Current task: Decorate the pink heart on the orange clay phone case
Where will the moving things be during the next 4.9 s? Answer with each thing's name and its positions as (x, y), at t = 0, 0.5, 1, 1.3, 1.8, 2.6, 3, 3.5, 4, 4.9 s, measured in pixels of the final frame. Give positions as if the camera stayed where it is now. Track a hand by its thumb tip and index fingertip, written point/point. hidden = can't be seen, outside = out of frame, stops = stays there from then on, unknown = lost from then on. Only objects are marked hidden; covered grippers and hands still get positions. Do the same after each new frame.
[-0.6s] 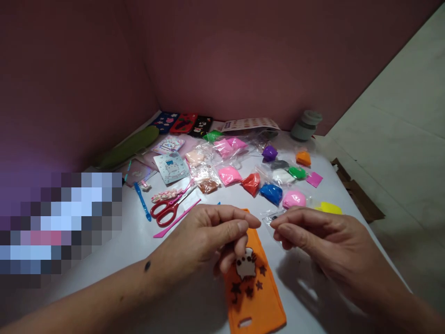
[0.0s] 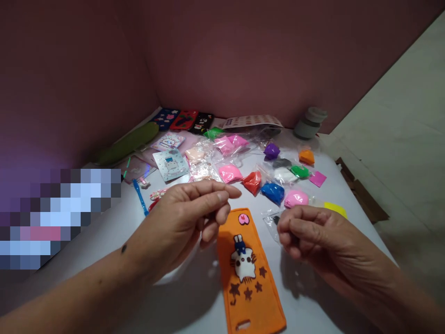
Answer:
thin brown clay strand: hidden hidden hidden hidden (274, 237) (278, 241) (277, 241) (277, 242) (276, 242) (263, 249)
left hand: (233, 198)/(242, 198) (235, 195)/(241, 198) (237, 197)/(243, 202) (237, 199)/(242, 204) (247, 214)/(251, 215) (252, 221)/(254, 217) (253, 220)/(253, 216) (252, 225)/(255, 218) (264, 244)/(265, 225) (269, 258)/(273, 244)
right hand: (282, 223)/(283, 232) (275, 221)/(274, 234) (277, 231)/(282, 240) (271, 226)/(269, 238) (267, 225)/(258, 238) (269, 249)/(273, 253) (275, 249)/(274, 253) (268, 241)/(267, 253) (269, 257)/(271, 262) (262, 251)/(259, 267)

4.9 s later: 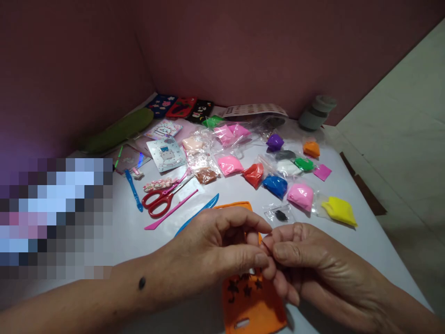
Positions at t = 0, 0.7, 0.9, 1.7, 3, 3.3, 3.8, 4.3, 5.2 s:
thin brown clay strand: (266, 247) (265, 252) (265, 253) (162, 281) (167, 276) (167, 280) (168, 278) (168, 289) (167, 302)
left hand: (273, 258)/(277, 242) (266, 253)/(267, 241) (264, 241)/(264, 221) (66, 305)/(70, 300) (79, 295)/(87, 288) (78, 298)/(87, 287) (79, 295)/(86, 285) (71, 302)/(82, 290) (82, 298)/(88, 285)
right hand: (266, 249)/(261, 266) (262, 253)/(261, 269) (263, 258)/(262, 271) (177, 290)/(166, 289) (148, 331)/(174, 280) outside/(175, 291) outside/(177, 289) outside/(181, 294) outside/(179, 313)

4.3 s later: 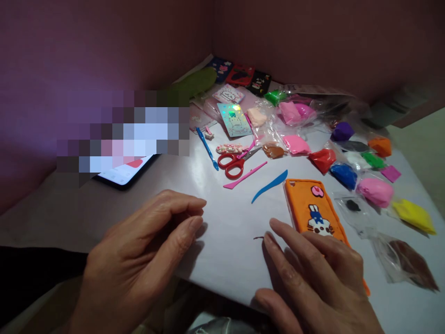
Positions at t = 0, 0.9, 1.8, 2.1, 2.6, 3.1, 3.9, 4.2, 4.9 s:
thin brown clay strand: (259, 238) (258, 248) (259, 247) (258, 256) (259, 253) (258, 253) (258, 256) (258, 262) (261, 254)
left hand: (194, 224)/(203, 216) (195, 224)/(204, 214) (195, 223)/(204, 213) (194, 225)/(203, 215) (194, 223)/(202, 213) (193, 222)/(202, 212) (199, 223)/(210, 206) (195, 220)/(207, 215) (193, 223)/(203, 217)
right hand: (267, 283)/(267, 245) (271, 296)/(265, 260) (268, 284)/(264, 253) (272, 296)/(264, 264) (267, 286)/(264, 254) (270, 288)/(266, 260) (277, 266)/(266, 254) (275, 276)/(266, 270) (279, 259)/(270, 256)

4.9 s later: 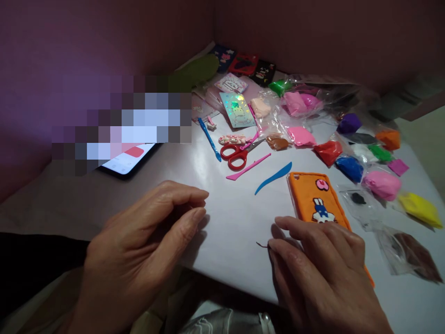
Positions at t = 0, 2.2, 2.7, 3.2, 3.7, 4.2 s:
blue plastic clay knife: (274, 177) (271, 266) (275, 267) (277, 258) (279, 250) (260, 252)
thin brown clay strand: (264, 245) (270, 250) (271, 252) (276, 252) (281, 253) (286, 253)
short brown clay sliver: hidden hidden hidden (266, 250) (273, 236) (274, 240)
left hand: (196, 212)/(206, 206) (255, 323)/(266, 269) (274, 328)/(278, 273) unknown
right hand: (282, 249)/(272, 246) (332, 296)/(276, 270) (332, 299)/(280, 276) (329, 303)/(280, 282) (335, 296)/(284, 277) (338, 286)/(297, 266)

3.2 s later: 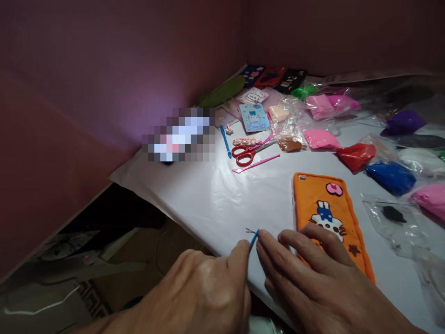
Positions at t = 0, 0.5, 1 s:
blue plastic clay knife: (254, 236) (258, 230) (241, 227)
short brown clay sliver: (250, 231) (258, 221) (256, 222)
right hand: (288, 280)/(261, 264) (294, 275)/(265, 260) (301, 270)/(273, 249)

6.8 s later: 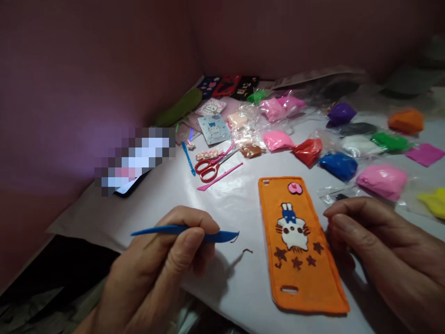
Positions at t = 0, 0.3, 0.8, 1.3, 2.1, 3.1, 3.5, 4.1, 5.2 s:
blue plastic clay knife: (186, 232) (235, 159) (277, 136) (270, 147) (261, 138) (265, 143) (263, 149) (265, 157) (264, 157)
short brown clay sliver: (236, 238) (280, 195) (305, 168) (292, 173) (286, 160) (292, 165) (290, 166) (290, 173) (287, 173)
left hand: (200, 229)/(222, 240) (245, 159)/(260, 176) (290, 130)/(297, 146) (283, 141)/(286, 158) (271, 129)/(277, 143) (275, 135)/(283, 146) (275, 144)/(279, 160) (276, 154)/(277, 174) (276, 154)/(271, 178)

